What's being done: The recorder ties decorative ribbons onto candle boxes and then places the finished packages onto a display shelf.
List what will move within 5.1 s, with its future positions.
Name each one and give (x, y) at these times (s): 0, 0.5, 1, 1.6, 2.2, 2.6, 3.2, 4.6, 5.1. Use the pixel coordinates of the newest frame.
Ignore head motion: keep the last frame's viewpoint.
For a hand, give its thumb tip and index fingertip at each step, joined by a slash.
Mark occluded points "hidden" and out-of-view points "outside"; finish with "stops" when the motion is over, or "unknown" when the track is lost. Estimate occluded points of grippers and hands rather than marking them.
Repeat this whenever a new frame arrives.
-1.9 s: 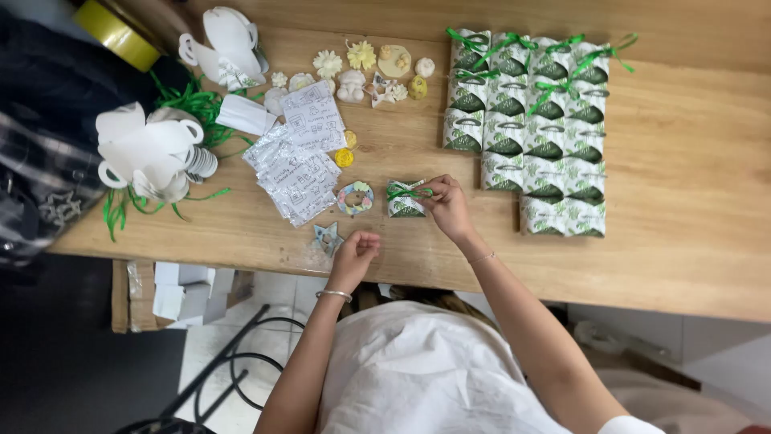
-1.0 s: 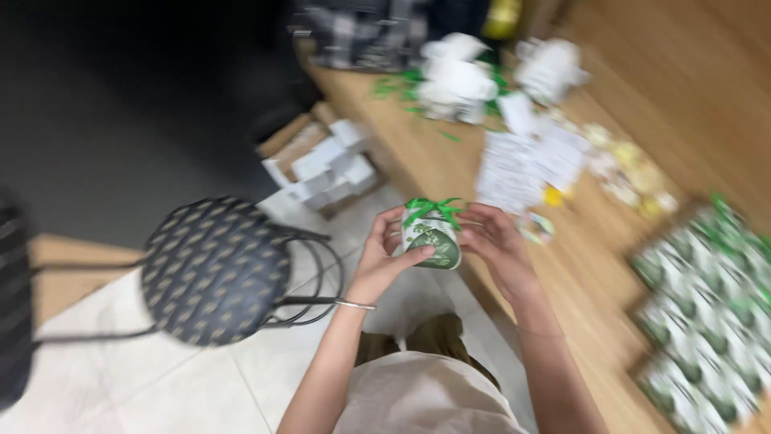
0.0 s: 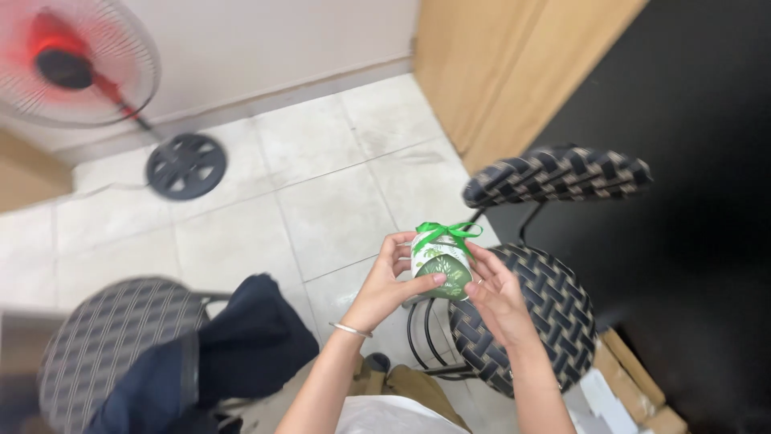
leaf-print candle box with green bow: (441, 266) (361, 197) (265, 76) (150, 5) outside outside outside outside outside
left hand: (441, 280)/(417, 236) (354, 219)/(332, 180) (251, 82)/(234, 64) (154, 12)/(120, 9) outside outside outside outside outside
right hand: (467, 286)/(464, 244) (390, 197)/(378, 181) (289, 68)/(286, 70) outside/(160, 1) outside outside outside outside outside

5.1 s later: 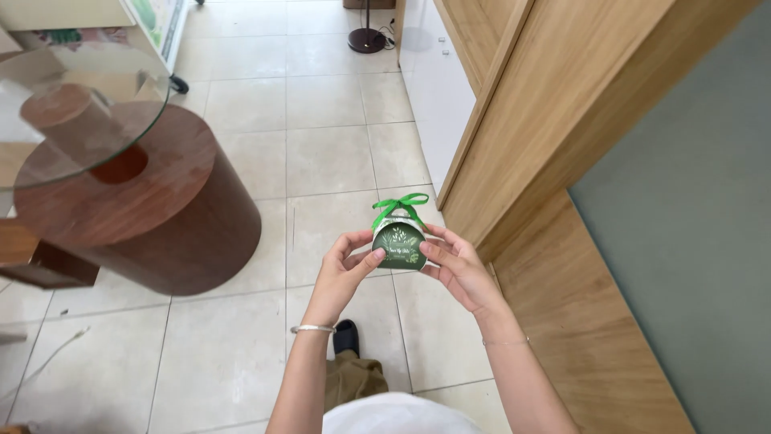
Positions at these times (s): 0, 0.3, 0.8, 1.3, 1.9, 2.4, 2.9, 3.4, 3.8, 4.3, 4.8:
leaf-print candle box with green bow: (399, 240) (375, 144) (372, 54) outside outside outside outside outside outside outside outside
left hand: (380, 252)/(373, 235) (348, 122)/(346, 115) (348, 14)/(348, 14) outside outside outside outside outside outside outside outside
right hand: (427, 243)/(420, 227) (388, 120)/(388, 118) (378, 14)/(380, 18) outside outside outside outside outside outside outside outside

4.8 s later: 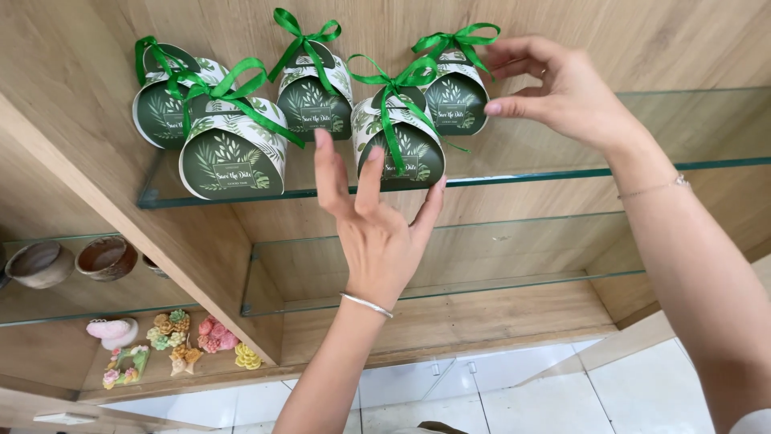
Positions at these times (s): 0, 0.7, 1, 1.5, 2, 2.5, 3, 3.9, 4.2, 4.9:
leaf-print candle box with green bow: (453, 96) (423, 91) hidden hidden hidden hidden hidden hidden hidden hidden
left hand: (438, 177)/(371, 152) (499, 380)/(497, 371) (563, 431)/(562, 423) outside outside outside outside outside outside outside
right hand: (492, 110)/(487, 50) (551, 381)/(530, 384) outside outside outside outside outside outside outside outside

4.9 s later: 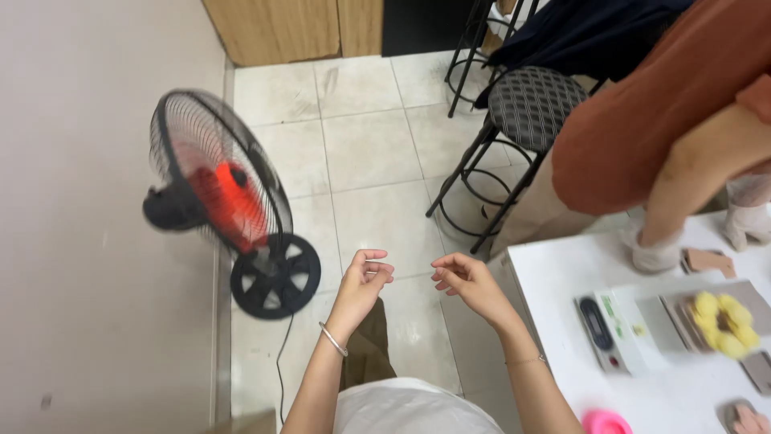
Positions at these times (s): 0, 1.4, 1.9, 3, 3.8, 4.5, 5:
left hand: (385, 273)/(384, 256) outside outside outside outside outside outside
right hand: (442, 271)/(435, 267) outside outside outside outside outside outside

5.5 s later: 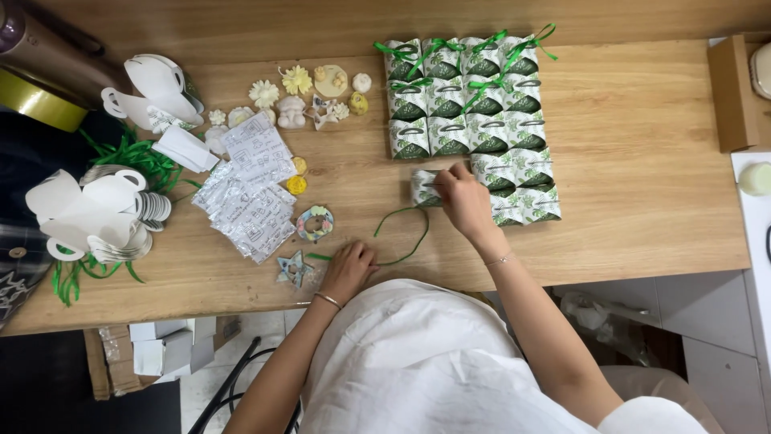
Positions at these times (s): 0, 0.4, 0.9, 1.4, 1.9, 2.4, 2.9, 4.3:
leaf-print candle box: (430, 188) (387, 191) (391, 188) (391, 188) (392, 187) (390, 201) (382, 202) (382, 202)
green satin ribbon: (422, 236) (414, 249) (406, 248) (404, 255) (407, 262) (415, 256) (402, 216) (401, 182)
left hand: (378, 270)/(371, 259) (387, 272)/(377, 267) (383, 249)/(383, 248) (394, 245)/(393, 236) (388, 180)/(389, 177) (392, 202)/(397, 195) (355, 189)/(352, 190) (393, 188)/(396, 174)
right hand: (439, 186)/(441, 182) (391, 192)/(391, 178) (423, 243)/(421, 248) (392, 251)/(391, 247) (413, 202)/(406, 205) (401, 206)/(398, 209) (404, 211)/(404, 217) (417, 193)/(410, 185)

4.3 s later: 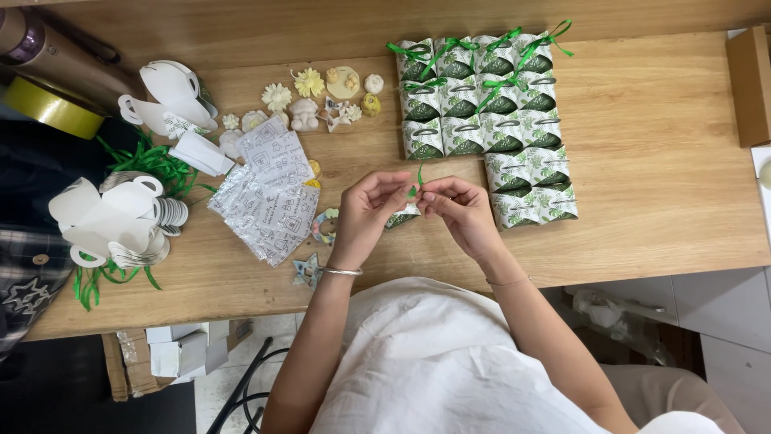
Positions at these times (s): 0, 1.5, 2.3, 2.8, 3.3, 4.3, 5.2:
green satin ribbon: (416, 187) (394, 213) (399, 220) (404, 214) (400, 204) (394, 210) (395, 210)
left hand: (409, 194)/(411, 180) (398, 223)/(389, 217) (396, 212)/(386, 210) (389, 214)/(375, 213) (320, 228)/(311, 229) (336, 239)/(326, 219) (371, 209)/(377, 217)
right hand: (432, 198)/(425, 189) (405, 225)/(399, 216) (411, 216)/(409, 213) (426, 206)/(419, 202) (491, 176)/(483, 174) (461, 191)/(479, 169) (418, 195)/(423, 208)

